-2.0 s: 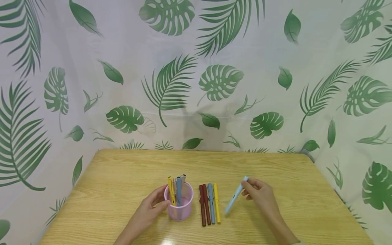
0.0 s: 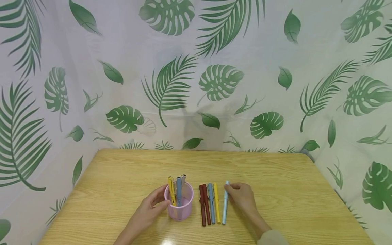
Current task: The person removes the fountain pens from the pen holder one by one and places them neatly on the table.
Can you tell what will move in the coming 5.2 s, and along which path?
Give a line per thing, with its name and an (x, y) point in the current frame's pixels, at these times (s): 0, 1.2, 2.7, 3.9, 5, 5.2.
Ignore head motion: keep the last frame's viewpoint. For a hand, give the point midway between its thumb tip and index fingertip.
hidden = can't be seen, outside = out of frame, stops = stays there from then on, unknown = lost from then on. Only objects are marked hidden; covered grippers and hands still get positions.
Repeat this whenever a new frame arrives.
right hand: (230, 181) (228, 183) (210, 173) (191, 173) (188, 175) (191, 173)

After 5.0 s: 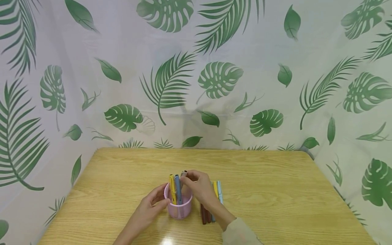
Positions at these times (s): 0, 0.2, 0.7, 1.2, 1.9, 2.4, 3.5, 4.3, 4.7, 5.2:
gray fountain pen: (182, 182) (183, 182) (187, 181) (191, 178) (196, 176) (201, 175) (223, 175) (235, 179) (240, 183) (242, 186)
right hand: (188, 173) (191, 171) (197, 167) (203, 165) (209, 163) (215, 162) (233, 161) (243, 164) (246, 166) (248, 168)

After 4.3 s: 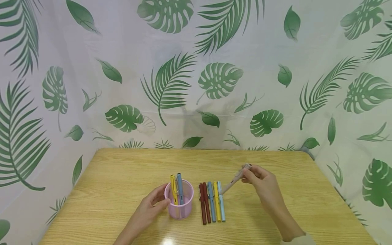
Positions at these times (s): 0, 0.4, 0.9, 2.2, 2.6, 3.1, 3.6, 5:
gray fountain pen: (235, 180) (238, 184) (241, 187) (237, 199) (234, 200) (231, 202) (228, 201) (229, 207)
right hand: (243, 164) (247, 166) (248, 168) (242, 177) (239, 178) (234, 179) stops

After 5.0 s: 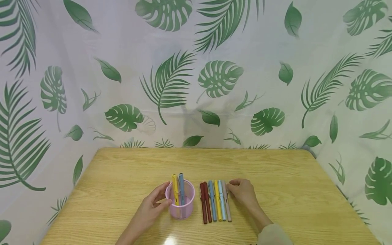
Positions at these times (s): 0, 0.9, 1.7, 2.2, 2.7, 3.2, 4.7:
steel blue fountain pen: (182, 191) (182, 191) (182, 191) (182, 191) (182, 192) (183, 191) (194, 185)
right hand: (232, 179) (228, 171) (203, 168) (191, 171) (186, 175) (187, 175) (205, 169)

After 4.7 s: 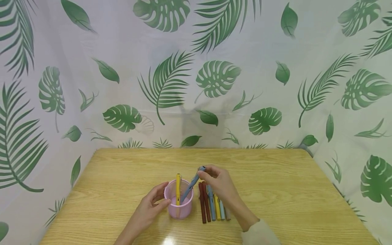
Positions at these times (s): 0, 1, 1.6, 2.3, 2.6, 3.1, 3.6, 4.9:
steel blue fountain pen: (192, 184) (203, 178) (213, 176) (228, 179) (233, 179) (240, 181) (247, 185) (241, 198)
right hand: (204, 169) (216, 163) (227, 161) (239, 163) (243, 164) (250, 165) (254, 167) (245, 176)

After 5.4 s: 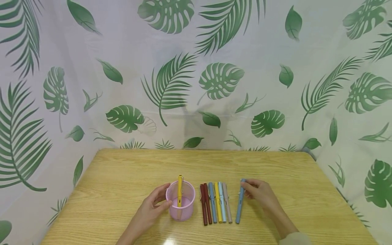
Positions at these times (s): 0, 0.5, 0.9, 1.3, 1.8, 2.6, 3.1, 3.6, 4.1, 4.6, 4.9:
steel blue fountain pen: (241, 201) (236, 202) stops
right hand: (244, 178) (240, 177) (238, 177) (237, 178) (236, 179) (238, 178) (233, 172) (219, 170) (203, 171) (191, 172) (187, 174)

